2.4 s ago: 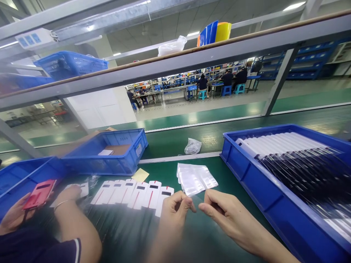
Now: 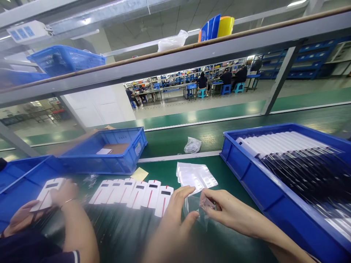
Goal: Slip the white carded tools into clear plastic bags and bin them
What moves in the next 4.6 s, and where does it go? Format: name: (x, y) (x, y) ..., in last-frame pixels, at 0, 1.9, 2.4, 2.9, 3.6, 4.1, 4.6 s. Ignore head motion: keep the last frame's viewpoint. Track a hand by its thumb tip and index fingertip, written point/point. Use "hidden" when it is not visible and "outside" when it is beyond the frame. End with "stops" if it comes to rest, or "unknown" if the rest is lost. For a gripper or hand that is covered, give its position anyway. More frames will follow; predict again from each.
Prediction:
white carded tool with red stripe: (48, 194) (48, 194) (48, 194) (48, 194) (100, 183) (136, 175) (191, 183)
clear plastic bag: (197, 209) (192, 220) (189, 224) (173, 229) hidden hidden hidden
left hand: (200, 213)/(197, 193) (184, 204)/(185, 216) (181, 207)/(182, 220) (156, 215)/(158, 209) (131, 193)/(137, 198) (141, 189)/(153, 195) (134, 178)/(139, 177)
right hand: (206, 207)/(210, 213) (203, 228)/(206, 239) (200, 243)/(200, 237) (165, 186)/(166, 194) unknown

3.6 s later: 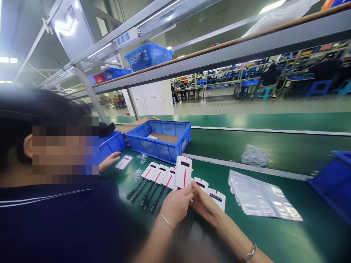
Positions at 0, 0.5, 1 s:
white carded tool with red stripe: (191, 164) (258, 173) outside
left hand: (186, 184)/(191, 191) (197, 184)/(212, 196) (194, 171)/(195, 172)

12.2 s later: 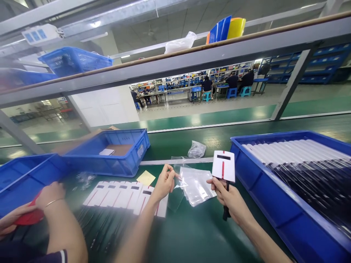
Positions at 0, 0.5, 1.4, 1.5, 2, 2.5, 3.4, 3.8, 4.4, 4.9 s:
white carded tool with red stripe: (224, 168) (210, 168) (208, 183) (209, 183) (210, 185) (207, 190) (208, 189) (216, 188) (198, 200) (200, 201)
clear plastic bag: (185, 186) (190, 198) (198, 223) (199, 224) (193, 212) (197, 217) (200, 221) (197, 218) (192, 228) (205, 235)
left hand: (174, 169)/(171, 173) (180, 187)/(176, 192) (195, 209)/(193, 220) (195, 209)/(193, 218) (191, 213)/(190, 212) (200, 212)/(200, 218) (68, 182)/(71, 196) (151, 207)/(150, 215) outside (200, 224)/(201, 223)
right hand: (213, 177)/(209, 186) (201, 189)/(199, 190) (203, 212)/(207, 222) (203, 213)/(209, 224) (198, 215)/(211, 229) (196, 218)/(201, 227) (200, 221)/(209, 229) (209, 214)/(211, 221) (203, 236)/(209, 235) (207, 241)/(211, 239)

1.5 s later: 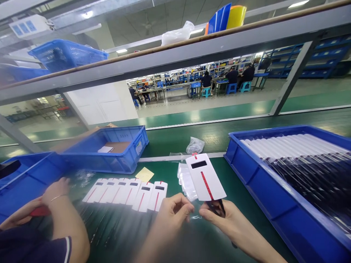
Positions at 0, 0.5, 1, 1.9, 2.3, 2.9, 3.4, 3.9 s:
white carded tool with red stripe: (206, 178) (207, 181) (204, 185) (205, 184) (213, 183) (195, 195) stops
clear plastic bag: (195, 218) (190, 206) (194, 211) (197, 215) (194, 212) (189, 222) (202, 228) (214, 243)
left hand: (192, 204)/(190, 212) (188, 207)/(187, 206) (197, 207)/(197, 212) (66, 180)/(70, 193) (149, 203)/(148, 210) (225, 257)/(224, 260) (197, 218)/(198, 216) (210, 234)/(206, 236)
right hand: (199, 207)/(206, 218) (195, 210)/(207, 222) (193, 212)/(198, 221) (197, 215)/(205, 223) (206, 208)/(208, 215) (200, 230)/(206, 228) (203, 234)/(208, 232) (205, 224)/(210, 228)

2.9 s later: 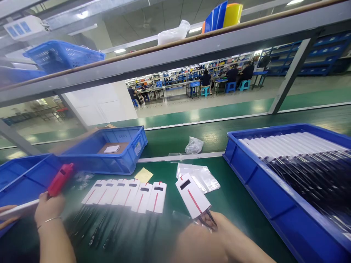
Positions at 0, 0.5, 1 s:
clear plastic bag: (188, 223) (200, 230) (212, 245)
left hand: (223, 258)/(222, 262) (195, 219)/(196, 218) (208, 236)/(205, 238)
right hand: (198, 231)/(204, 229) (201, 236)/(206, 234) (203, 225)/(208, 229)

